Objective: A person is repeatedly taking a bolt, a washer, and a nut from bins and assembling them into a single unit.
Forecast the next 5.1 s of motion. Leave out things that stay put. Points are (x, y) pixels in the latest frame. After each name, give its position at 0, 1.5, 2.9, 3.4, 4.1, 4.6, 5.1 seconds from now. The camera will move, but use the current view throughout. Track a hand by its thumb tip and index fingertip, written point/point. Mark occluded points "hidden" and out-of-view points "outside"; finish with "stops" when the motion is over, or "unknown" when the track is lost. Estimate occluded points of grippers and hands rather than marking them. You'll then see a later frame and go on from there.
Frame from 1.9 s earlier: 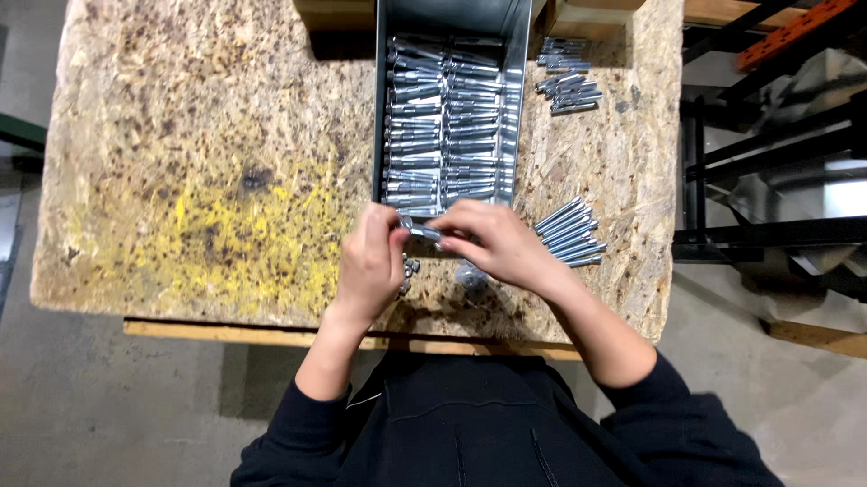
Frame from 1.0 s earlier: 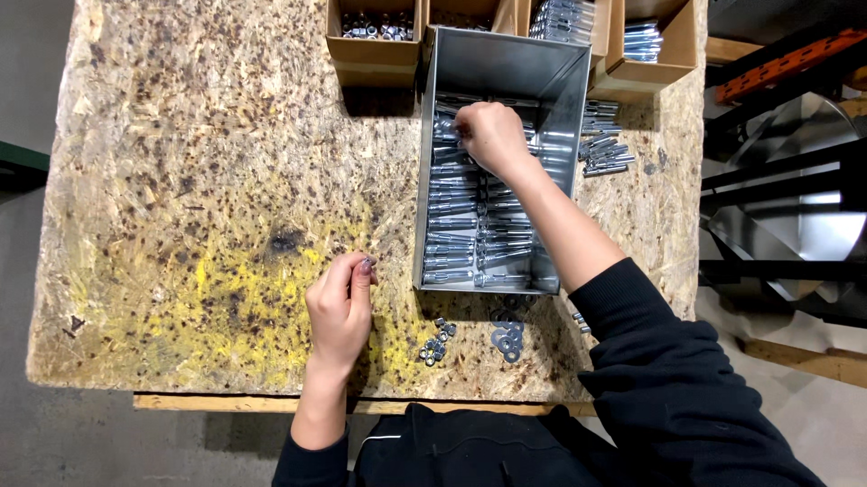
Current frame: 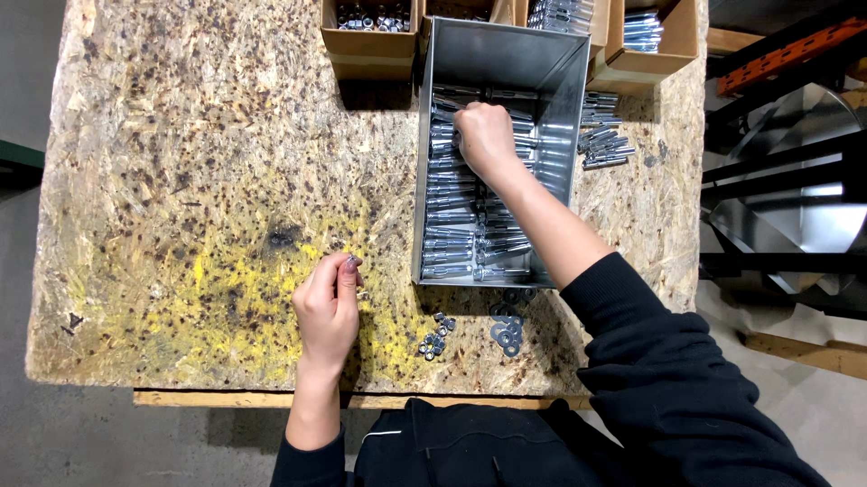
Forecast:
long silver bolt: (617, 321) (617, 321) (617, 321) (617, 321) (617, 321) (610, 329) (669, 312)
left hand: (345, 261)/(359, 264) (345, 272)/(359, 275) (360, 301)/(373, 302) (366, 343)/(377, 344) (577, 349)/(579, 343) (610, 288)/(611, 274) (619, 132)/(605, 114)
right hand: (466, 128)/(463, 132) (458, 156)/(459, 134) (456, 152)/(453, 153) (490, 146)/(482, 152) (664, 327)/(664, 321) (612, 327)/(619, 317) (669, 318)/(669, 315)

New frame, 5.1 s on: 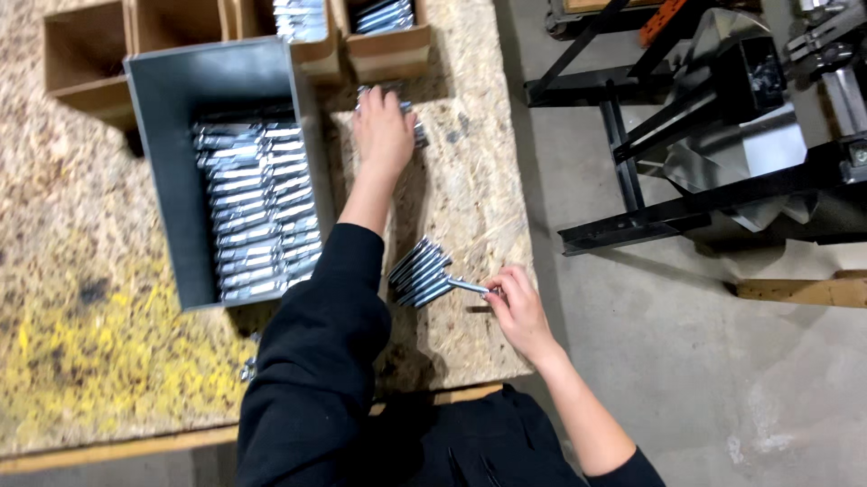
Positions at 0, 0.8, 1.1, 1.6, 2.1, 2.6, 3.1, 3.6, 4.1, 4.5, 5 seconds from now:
long silver bolt: (470, 287) (490, 266) (468, 214) (449, 189) (453, 189) (471, 201) (447, 316) (409, 339) (387, 340) (367, 348) (365, 352)
pile of metal sleeves: (398, 119) (411, 162) (423, 184) (425, 198) stops
short metal sleeve: hidden hidden hidden hidden (407, 159) (433, 191) (424, 322) (412, 338) (391, 338) (372, 346) (370, 349)
flat metal washer: hidden hidden hidden hidden hidden hidden hidden (335, 352) (334, 344) (344, 356) (353, 354)
left hand: (413, 115)/(393, 102) (422, 129)/(398, 108) (429, 152)/(408, 132) (404, 171)/(404, 157) (410, 167)/(402, 161) (444, 200)/(437, 187) (435, 332)/(432, 319) (341, 352)/(321, 337) (340, 347)/(337, 344) (349, 366)/(344, 361) (257, 348)/(255, 334)
right hand: (488, 292)/(487, 289) (496, 277)/(497, 275) (477, 230)/(476, 228) (459, 208)/(459, 207) (466, 207)/(464, 204) (485, 220)/(481, 206) (465, 315)/(452, 308) (435, 326)/(420, 332) (412, 333)/(399, 337) (393, 339)/(379, 342) (390, 340)/(377, 344)

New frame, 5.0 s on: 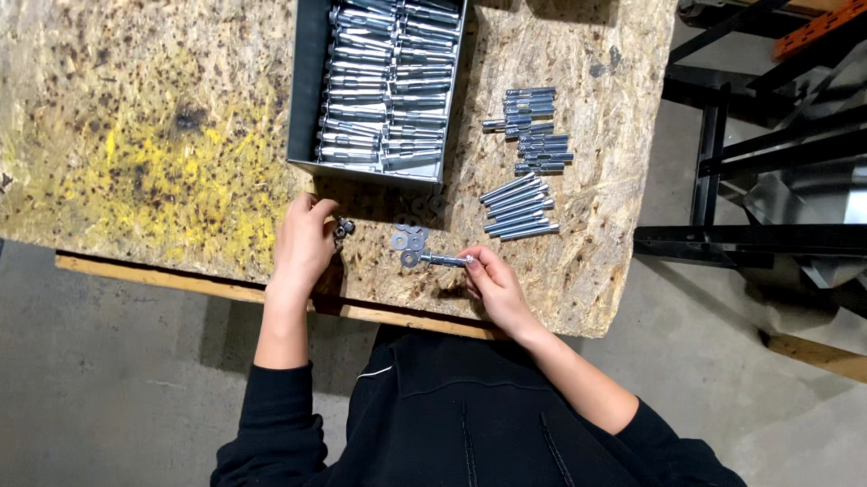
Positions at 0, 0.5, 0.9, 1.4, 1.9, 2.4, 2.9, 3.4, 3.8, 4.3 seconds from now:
long silver bolt: (446, 261) (450, 252) (451, 249) (458, 255) (459, 250) (437, 252) (378, 254) (320, 254) (302, 235) (290, 139)
short metal sleeve: (448, 261) (454, 252) (455, 249) (458, 255) (461, 250) (438, 252) (379, 254) (321, 254) (302, 235) (292, 140)
flat metal washer: (431, 260) (435, 250) (437, 247) (434, 254) (441, 248) (419, 248) (358, 250) (299, 247) (280, 227) hidden
small hex nut: hidden (364, 220) (421, 246) (426, 252) (435, 244) (411, 246) (339, 250) (289, 247) (278, 226) hidden
left hand: (332, 227)/(334, 213) (372, 224)/(365, 212) (425, 256)/(422, 240) (422, 247)/(425, 265) (427, 245)/(431, 233) (411, 259)/(420, 251) (339, 259)/(348, 237) (283, 243)/(293, 248) (271, 223)/(283, 235) (264, 130)/(272, 134)
right hand: (472, 258)/(456, 258) (479, 251)/(462, 251) (483, 248)/(467, 246) (483, 254)/(471, 249) (487, 245)/(469, 245) (465, 249)/(449, 247) (414, 254)/(400, 250) (350, 255)/(341, 249) (321, 235)/(311, 229) (307, 158)/(299, 138)

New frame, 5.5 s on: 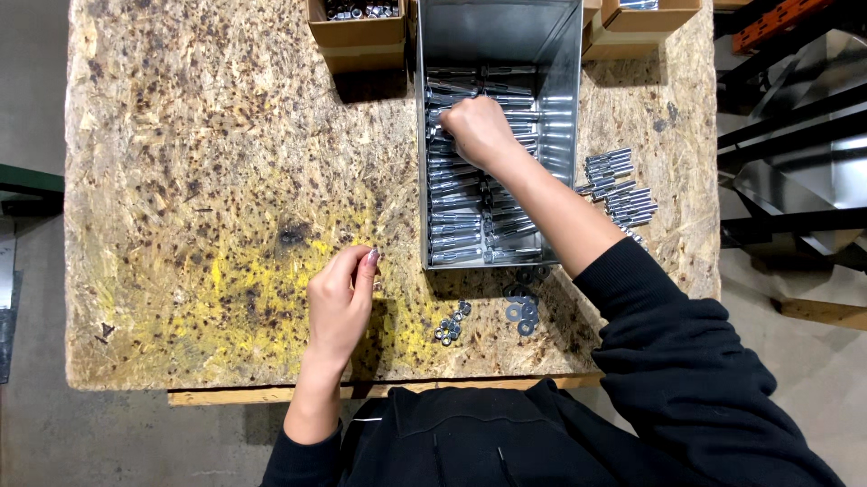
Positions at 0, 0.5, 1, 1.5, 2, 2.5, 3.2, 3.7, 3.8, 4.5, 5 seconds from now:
long silver bolt: (633, 283) (633, 283) (633, 283) (633, 283) (633, 283) (635, 290) (691, 274) (628, 310) (608, 324) (588, 320) (556, 317)
short metal sleeve: (585, 189) (585, 189) (585, 189) (585, 189) (585, 189) (604, 221) (639, 279) (595, 323) (600, 331) (591, 320) (561, 318)
flat metal washer: hidden hidden hidden hidden hidden hidden hidden hidden hidden (511, 318) (553, 324)
left hand: (369, 254)/(377, 256) (367, 258)/(376, 261) (377, 282)/(385, 282) (485, 321)/(490, 314) (622, 305)/(618, 292) (576, 197)/(575, 191) (644, 284)/(634, 276) (594, 330)/(589, 321) (602, 335)/(595, 325) (518, 319)/(506, 309) (550, 331)/(545, 331)
right hand: (459, 126)/(450, 130) (455, 130)/(448, 135) (473, 145)/(463, 141) (668, 258)/(669, 254) (654, 294)/(660, 277) (649, 288)/(652, 281) (703, 280)/(696, 271) (648, 305)/(637, 300) (624, 316)/(605, 310) (608, 314)/(591, 315) (579, 314)/(565, 313)

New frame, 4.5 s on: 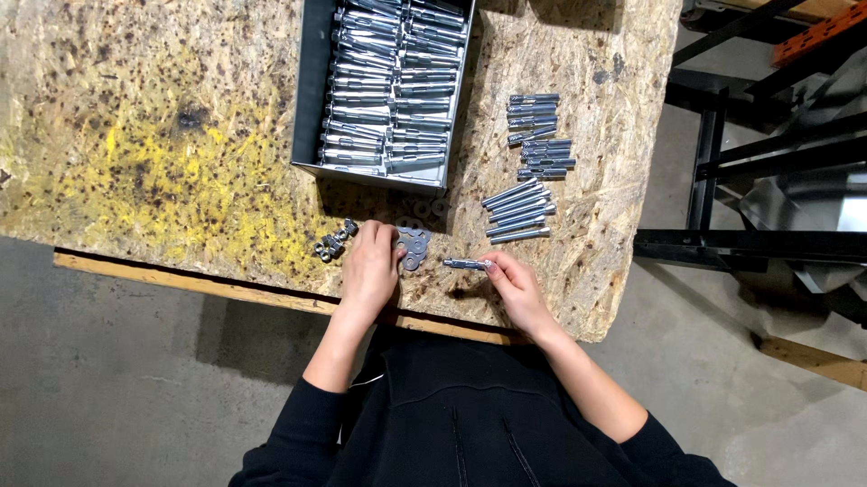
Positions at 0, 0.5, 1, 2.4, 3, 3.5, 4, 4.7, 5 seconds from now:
long silver bolt: (469, 264) (431, 250) (420, 255) (430, 260) (435, 255) (428, 255) (374, 248) (369, 46) (378, 50)
short metal sleeve: (471, 264) (435, 252) (424, 256) (432, 260) (438, 255) (429, 255) (374, 248) (370, 51) (379, 55)
flat metal washer: (398, 250) (409, 247) (404, 255) (406, 260) (416, 256) (408, 253) (353, 246) (372, 33) (377, 41)
small hex nut: hidden hidden hidden (399, 259) (409, 256) (399, 252) (347, 246) (372, 30) (377, 37)
left hand: (405, 253)/(394, 240) (404, 254)/(399, 252) (347, 239)/(347, 217) (398, 247)/(400, 284) (408, 255)/(409, 250) (400, 252)/(402, 238) (344, 245)/(347, 254) (222, 146)/(232, 145) (218, 153)/(229, 156)
right hand: (491, 263)/(476, 262) (456, 252)/(444, 250) (444, 255)/(430, 254) (449, 266)/(441, 255) (458, 253)/(444, 250) (451, 254)/(436, 249) (395, 244)/(383, 242) (375, 72)/(374, 53) (385, 66)/(379, 48)

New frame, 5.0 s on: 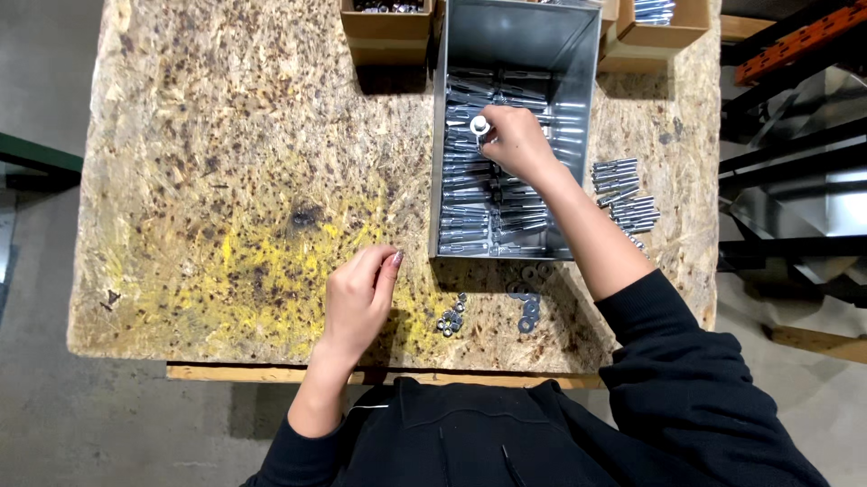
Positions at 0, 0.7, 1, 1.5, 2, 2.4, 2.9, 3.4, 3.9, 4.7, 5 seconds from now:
long silver bolt: (621, 286) (621, 286) (621, 286) (621, 286) (621, 286) (621, 286) (621, 286) (621, 286) (621, 286) (625, 292) (669, 287)
left hand: (395, 258)/(399, 258) (384, 255)/(391, 260) (382, 261)/(390, 265) (451, 303)/(455, 304) (566, 327)/(564, 324) (501, 113)/(501, 109) (454, 88)/(467, 84) (455, 88)/(458, 87) (481, 106)/(500, 81) (622, 256)/(621, 246) (615, 235)/(605, 227)
right hand: (486, 146)/(482, 132) (466, 148)/(464, 141) (471, 138)/(467, 130) (622, 263)/(621, 258) (644, 302)/(649, 290) (646, 283)/(649, 273) (656, 283)/(653, 274) (677, 223)/(680, 214) (688, 197)/(688, 193) (637, 288)/(642, 283) (689, 289)/(687, 285)

